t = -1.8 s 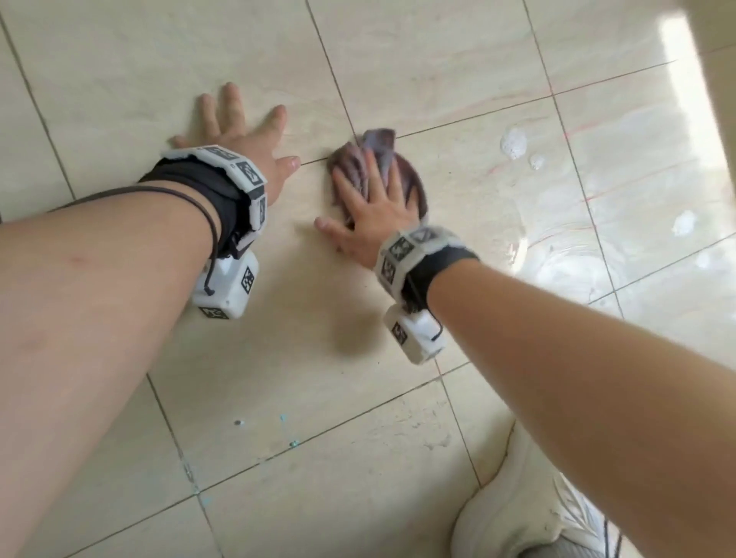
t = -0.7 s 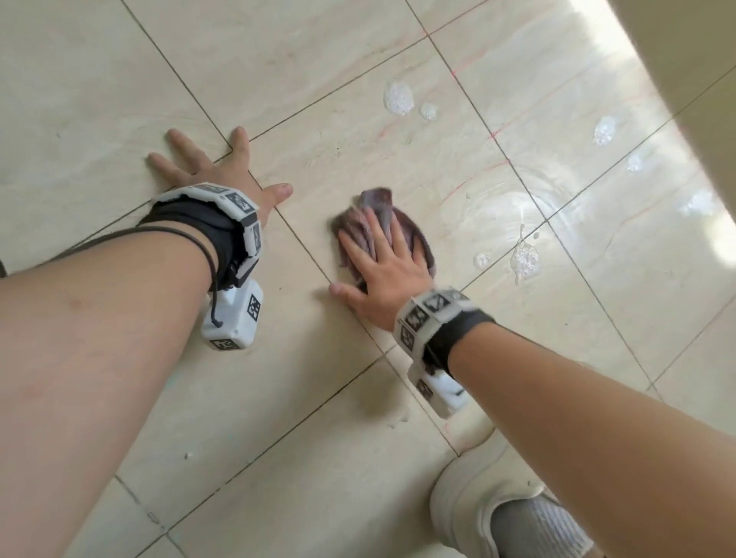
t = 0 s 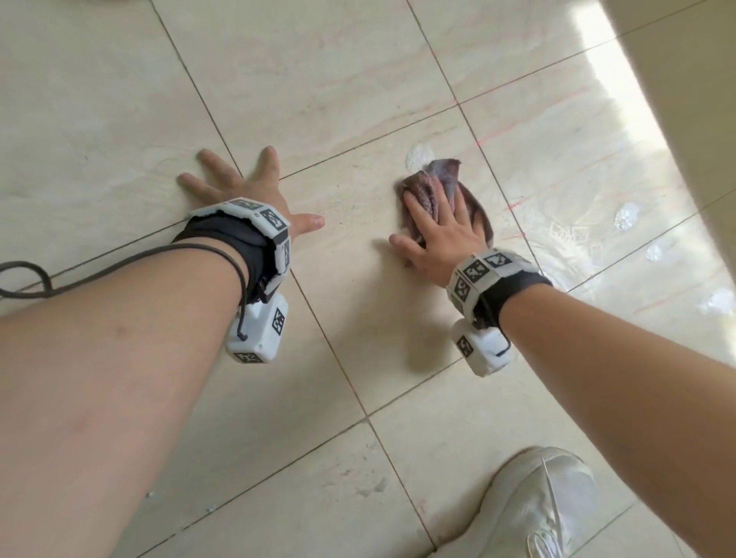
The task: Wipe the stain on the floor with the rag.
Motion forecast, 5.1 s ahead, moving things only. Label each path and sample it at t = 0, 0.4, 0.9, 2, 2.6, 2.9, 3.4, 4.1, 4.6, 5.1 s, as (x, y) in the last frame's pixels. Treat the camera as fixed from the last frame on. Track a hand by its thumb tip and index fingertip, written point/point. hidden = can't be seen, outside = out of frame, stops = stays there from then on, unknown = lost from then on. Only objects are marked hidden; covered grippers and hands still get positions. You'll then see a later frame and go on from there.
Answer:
purple-brown rag: (443, 205) (433, 222) (418, 196) (393, 92) (377, 68) (412, 129) (402, 83) (399, 78) (363, 36) (348, 72)
left hand: (325, 221)/(268, 151) (331, 217)/(273, 138) (336, 215)/(277, 135) (338, 209)/(276, 132) (340, 206)/(278, 129) (338, 198)/(276, 118) (336, 171)/(273, 104) (339, 163)/(273, 93) (295, 159)/(217, 91) (251, 179)/(176, 109)
right hand: (389, 237)/(404, 194) (383, 262)/(389, 216) (367, 236)/(377, 189) (339, 121)/(358, 87) (327, 95)/(339, 65) (369, 164)/(371, 127) (347, 115)/(364, 75) (345, 111)/(362, 72) (304, 67)/(332, 30) (311, 121)/(311, 82)

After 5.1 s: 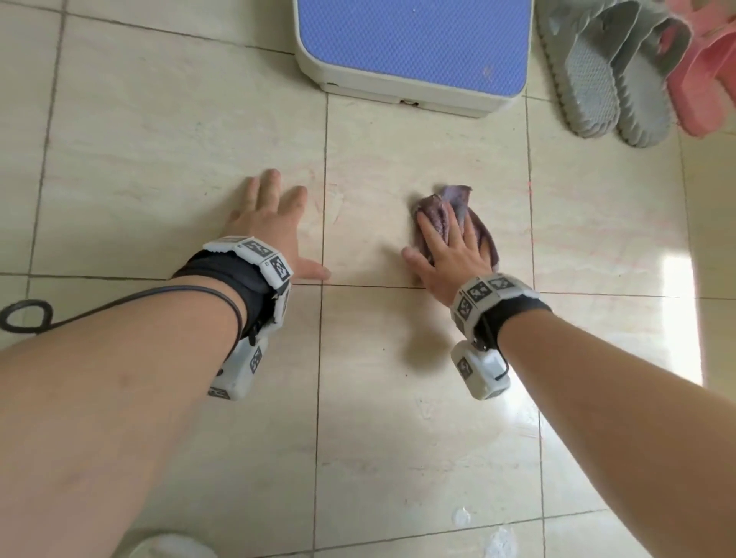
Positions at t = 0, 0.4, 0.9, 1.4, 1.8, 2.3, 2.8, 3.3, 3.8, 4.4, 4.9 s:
purple-brown rag: (454, 227) (349, 221) (295, 199) (274, 204) (331, 235) (378, 271) (412, 333) (456, 325) (514, 314) (572, 358) (559, 310)
left hand: (327, 271)/(298, 185) (284, 285)/(243, 197) (256, 305)/(215, 214) (218, 342)/(159, 250) (212, 352)/(148, 261) (246, 337)/(192, 254) (316, 305)/(281, 229) (384, 284)/(353, 218) (435, 289)/(414, 219) (487, 292)/(470, 224) (484, 292)/(476, 218)
right hand: (403, 249)/(418, 212) (300, 259)/(309, 211) (244, 247)/(254, 198) (217, 251)/(235, 200) (286, 273)/(295, 225) (333, 309)/(340, 262) (368, 374)/(372, 320) (408, 352)/(416, 307) (467, 324)/(482, 290) (523, 355)/(541, 326) (513, 309)/(530, 281)

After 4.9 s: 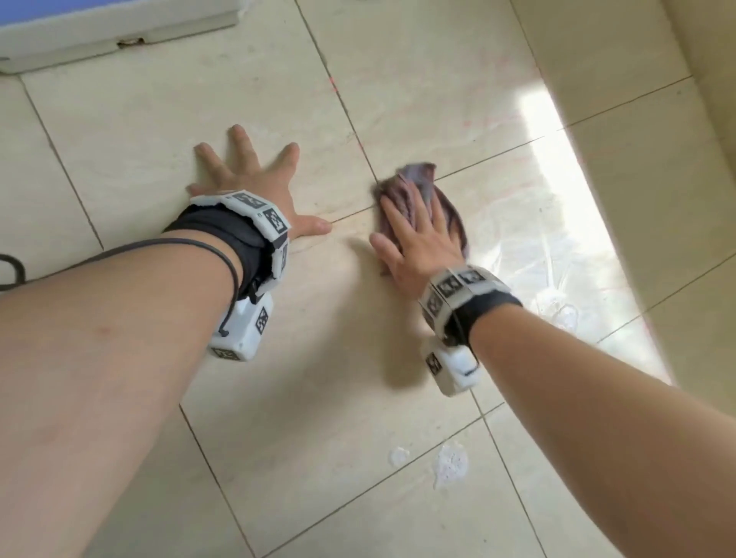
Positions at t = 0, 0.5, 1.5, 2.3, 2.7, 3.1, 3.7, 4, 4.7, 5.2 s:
purple-brown rag: (419, 208) (350, 104) (401, 117) (355, 174) (338, 95) (399, 148) (439, 195) (410, 212) (529, 219) (516, 179)
left hand: (334, 225)/(292, 148) (335, 226)/(293, 140) (303, 241)/(257, 152) (311, 239)/(260, 146) (312, 242)/(265, 147) (313, 240)/(262, 146) (316, 244)/(274, 147) (320, 242)/(277, 148) (419, 218)/(393, 132) (427, 195)/(402, 106)
right hand: (369, 230)/(382, 190) (306, 137)/(312, 101) (339, 144)/(369, 106) (306, 215)/(311, 167) (281, 134)/(297, 90) (346, 177)/(360, 135) (398, 214)/(404, 177) (364, 240)/(367, 201) (484, 227)/(495, 197) (469, 195)/(479, 164)

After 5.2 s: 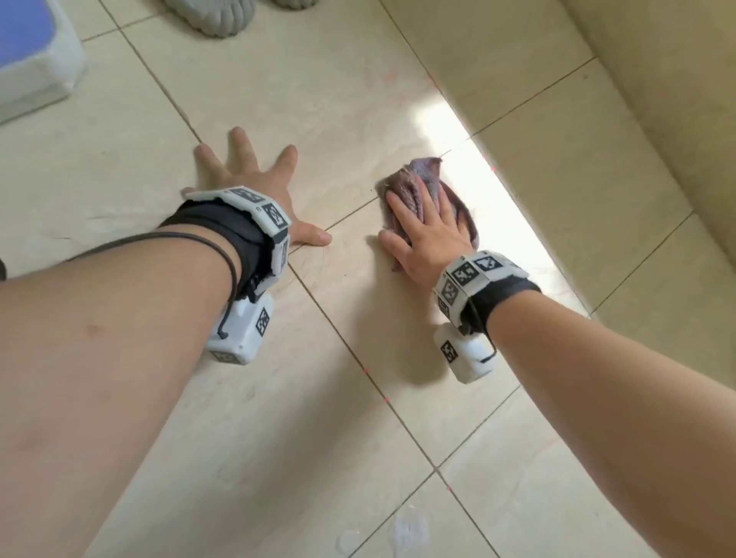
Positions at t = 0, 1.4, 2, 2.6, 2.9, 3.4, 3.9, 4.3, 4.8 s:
purple-brown rag: (425, 204) (359, 216) (257, 202) (265, 165) (254, 157) (201, 314) (64, 262) (195, 237) outside
left hand: (333, 238)/(289, 147) (237, 246)/(212, 169) (163, 271)/(120, 194) (158, 276)/(111, 196) (92, 329)/(17, 254) (75, 360)/outside (83, 362)/outside (72, 406)/outside (38, 439)/outside
right hand: (379, 231)/(387, 192) (290, 242)/(323, 197) (185, 241)/(218, 189) (201, 197)/(237, 153) (190, 192)/(227, 147) (166, 392)/(158, 327) (18, 345)/(18, 276) (150, 299)/(155, 237) outside

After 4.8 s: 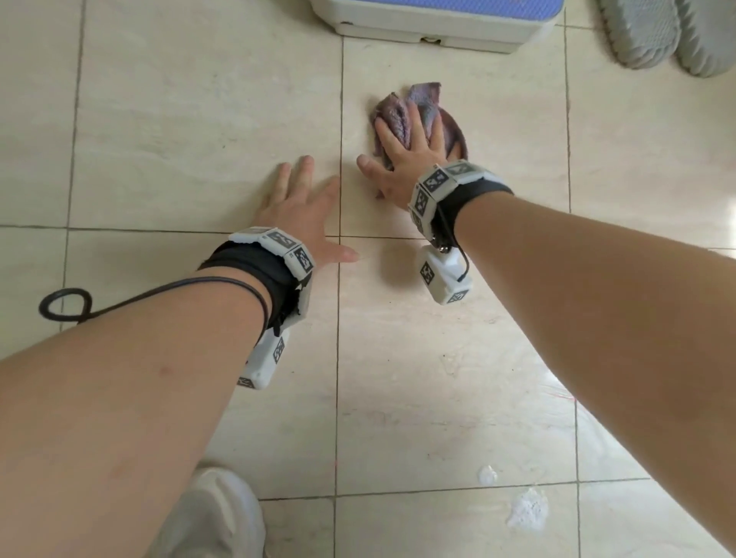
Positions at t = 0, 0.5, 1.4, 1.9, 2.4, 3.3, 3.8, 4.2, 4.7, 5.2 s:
purple-brown rag: (417, 127) (511, 233) (584, 281) (604, 301) (668, 257) (714, 175) (713, 146) outside outside outside
left hand: (357, 252)/(335, 170) (354, 236)/(321, 167) (518, 242)/(518, 172) (565, 259)/(573, 187) (591, 248)/(588, 171) (643, 230)/(621, 148) (645, 228)/(621, 145) (647, 229)/(622, 146) (644, 232)/(621, 146) (637, 236)/(621, 150)
right hand: (359, 160)/(377, 122) (457, 263)/(464, 220) (524, 289)/(546, 253) (536, 301)/(567, 274) (619, 255)/(632, 229) (661, 182)/(672, 154) (660, 156)/(671, 129) (678, 157)/(690, 135) (683, 185)/(694, 158) (699, 258)/(713, 232)

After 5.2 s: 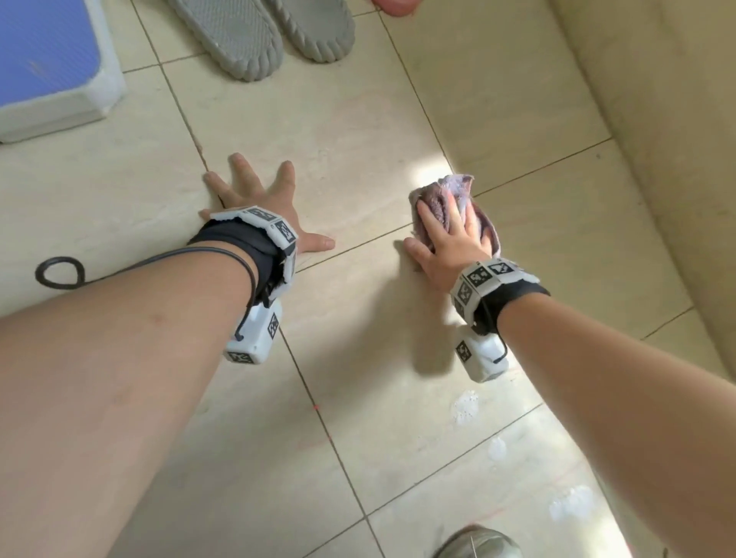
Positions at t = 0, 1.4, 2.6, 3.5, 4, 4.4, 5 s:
purple-brown rag: (452, 217) (481, 211) (369, 98) (374, 190) (335, 239) (267, 208) (395, 366)
left hand: (336, 243)/(286, 164) (389, 251)/(347, 170) (324, 253)/(282, 172) (259, 289)/(222, 208) (230, 305)/(191, 216) (225, 309)/(181, 216) (340, 344)/(327, 272)
right hand: (402, 239)/(416, 203) (434, 223)/(453, 191) (312, 127)/(335, 91) (329, 219)/(342, 179) (291, 280)/(298, 231) (212, 244)/(232, 200) (339, 366)/(368, 330)

